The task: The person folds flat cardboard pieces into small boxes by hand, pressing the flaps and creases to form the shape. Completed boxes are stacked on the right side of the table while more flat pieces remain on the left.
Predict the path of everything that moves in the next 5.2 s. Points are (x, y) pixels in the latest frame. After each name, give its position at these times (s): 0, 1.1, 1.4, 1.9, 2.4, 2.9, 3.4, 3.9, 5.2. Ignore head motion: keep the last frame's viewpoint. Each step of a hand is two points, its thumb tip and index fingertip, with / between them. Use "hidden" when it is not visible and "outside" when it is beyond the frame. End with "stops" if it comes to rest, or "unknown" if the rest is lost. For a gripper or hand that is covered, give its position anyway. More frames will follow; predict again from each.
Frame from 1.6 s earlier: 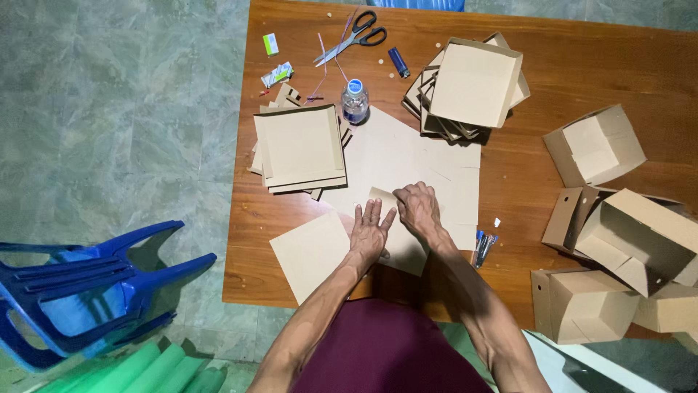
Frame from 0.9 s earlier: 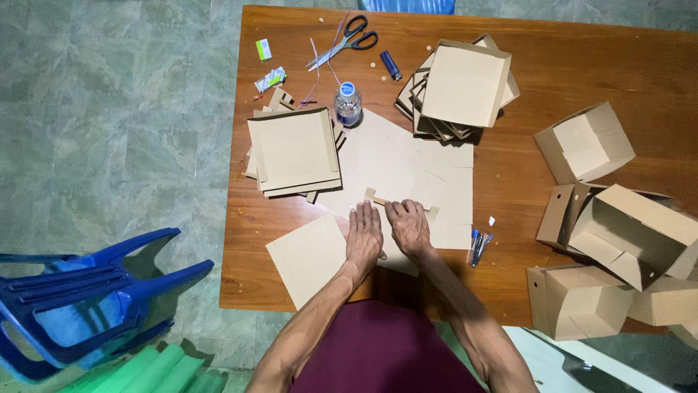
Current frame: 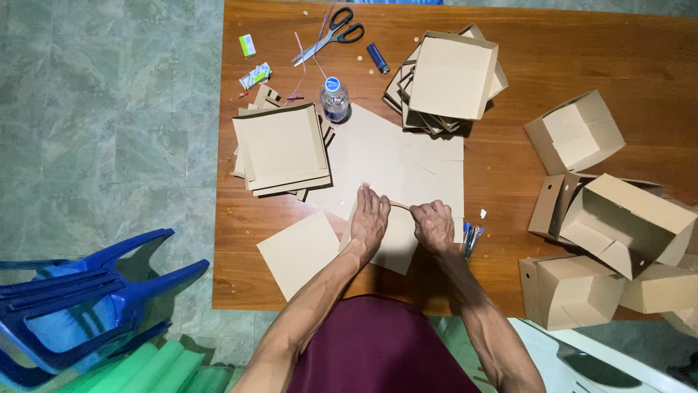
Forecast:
square cardboard sheet: (383, 235) (382, 232) (381, 230) (384, 229) (386, 235) (396, 243) (394, 232) stops
left hand: (378, 217)/(382, 192) (382, 257)/(397, 200) (381, 257)/(396, 200) (384, 249)/(386, 190) (392, 224)/(370, 190) (384, 211)/(381, 212) (361, 226)/(355, 213) (376, 236)/(377, 204) (386, 255)/(388, 204)
right hand: (421, 215)/(413, 209) (394, 231)/(402, 210) (381, 244)/(401, 208) (393, 229)/(413, 206) (410, 237)/(417, 209) (434, 237)/(442, 223) (415, 206)/(411, 194) (404, 202)/(400, 191) (412, 196)/(408, 193)

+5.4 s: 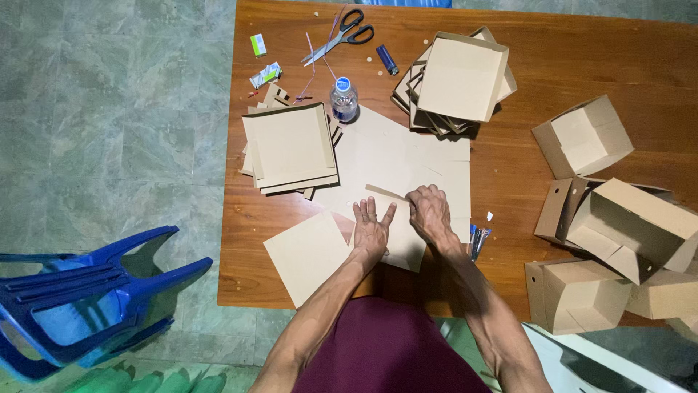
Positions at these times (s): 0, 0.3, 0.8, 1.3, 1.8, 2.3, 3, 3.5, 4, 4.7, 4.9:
left hand: (386, 253)/(392, 202) (382, 246)/(391, 200) (381, 251)/(387, 203) (380, 219)/(389, 191) (380, 224)/(388, 193) (379, 244)/(389, 202) (383, 236)/(397, 198) (383, 254)/(375, 193) (389, 213)/(386, 201) (357, 245)/(358, 226) (381, 243)/(381, 220)
right hand: (413, 201)/(410, 199) (411, 204)/(405, 198) (410, 209)/(396, 201) (423, 204)/(418, 204) (426, 209)/(420, 207) (421, 222)/(421, 210) (406, 227)/(406, 204) (415, 235)/(428, 213) (427, 243)/(438, 220) (416, 222)/(412, 203) (408, 216)/(402, 199)

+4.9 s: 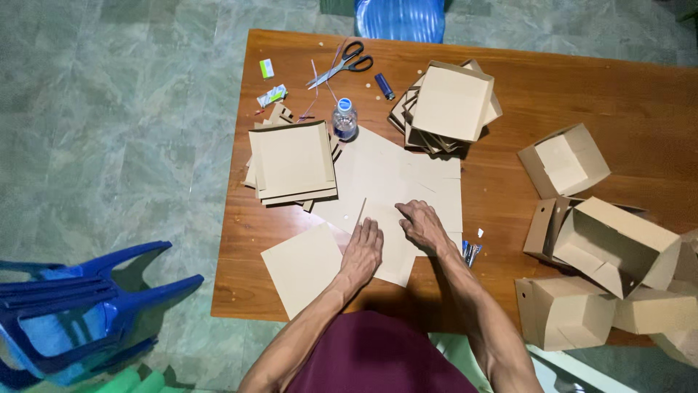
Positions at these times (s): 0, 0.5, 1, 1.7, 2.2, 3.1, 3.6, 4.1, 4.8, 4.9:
left hand: (376, 248)/(377, 225) (382, 265)/(374, 212) (376, 236)/(374, 209) (382, 265)/(377, 210) (383, 263)/(372, 216) (384, 249)/(385, 209) (387, 238)/(401, 214) (390, 237)/(405, 210) (385, 241)/(375, 200) (389, 258)/(366, 204)
right hand: (403, 221)/(398, 205) (382, 205)/(381, 196) (377, 207)/(374, 202) (398, 216)/(390, 210) (395, 230)/(389, 209) (389, 238)/(399, 215) (401, 227)/(417, 214) (403, 227)/(416, 216) (390, 242)/(417, 215) (400, 241)/(417, 215)

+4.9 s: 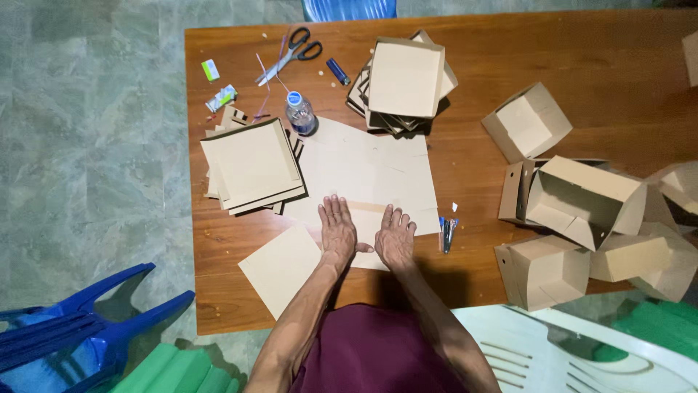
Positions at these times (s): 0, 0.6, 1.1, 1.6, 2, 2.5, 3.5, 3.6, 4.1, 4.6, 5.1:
square cardboard sheet: (360, 235) (369, 245) (379, 248) (311, 213) (270, 205) (252, 180) stops
square cardboard sheet: (285, 272) (285, 272) (285, 272) (285, 272) (285, 272) (288, 281) (286, 276) (286, 274) (338, 250) (365, 237) (359, 238)
left hand: (370, 252)/(340, 201) (338, 249)/(326, 240) (338, 258)/(336, 254) (271, 244)/(266, 238) (242, 251)/(219, 240) (250, 280)/(230, 276) (247, 288)/(248, 293) (243, 284)/(246, 284) (301, 262)/(302, 257) (328, 241)/(315, 227) (333, 217)/(337, 199)
right hand: (379, 233)/(393, 205) (402, 246)/(405, 218) (408, 250)/(419, 233) (344, 230)/(345, 221) (323, 228)/(331, 211) (314, 256)/(319, 246) (313, 256)/(313, 246) (319, 257)/(321, 250) (374, 245)/(374, 240) (407, 235)/(409, 227) (376, 219)/(376, 196)

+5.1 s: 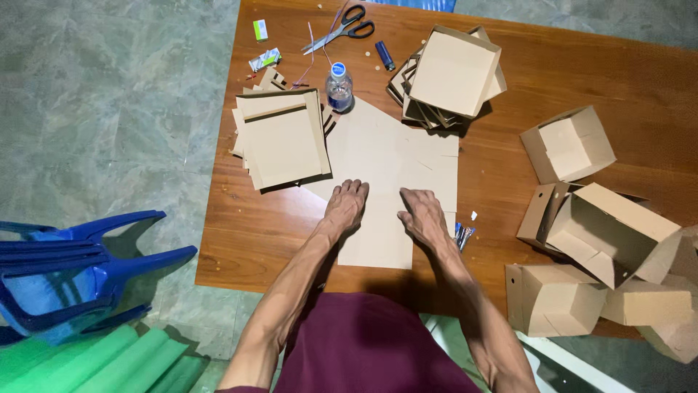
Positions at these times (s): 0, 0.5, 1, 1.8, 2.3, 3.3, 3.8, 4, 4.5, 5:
left hand: (357, 203)/(364, 185) (358, 205)/(363, 194) (360, 205)/(367, 194) (370, 215)/(368, 206) (373, 225)/(381, 198) (366, 227)/(365, 201) (356, 216)/(351, 201) (355, 212)/(354, 207) (342, 229)/(343, 230) (367, 255)/(362, 207)
right hand: (400, 213)/(404, 189) (397, 211)/(391, 191) (395, 210)/(393, 195) (399, 212)/(391, 201) (389, 219)/(390, 201) (389, 226)/(400, 203) (409, 232)/(415, 208) (413, 236)/(422, 224) (412, 208)/(409, 198) (400, 205)/(394, 195)

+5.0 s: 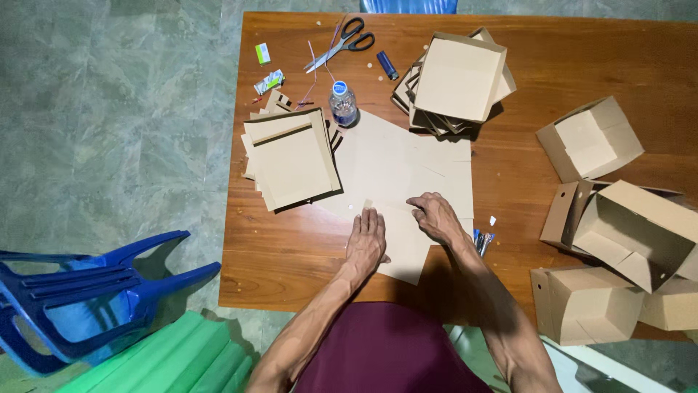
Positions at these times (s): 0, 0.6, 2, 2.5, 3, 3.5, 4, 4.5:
left hand: (386, 262)/(377, 215) (386, 261)/(382, 209) (379, 240)/(382, 208) (386, 234)/(398, 206) (388, 262)/(398, 207) (394, 264)/(401, 208) (400, 264)/(388, 202) (400, 226)/(389, 200)
right hand: (416, 211)/(409, 200) (390, 200)/(387, 193) (409, 225)/(404, 217) (408, 232)/(404, 219) (409, 228)/(406, 213) (417, 235)/(425, 213) (417, 236)/(427, 215) (424, 240)/(429, 219)

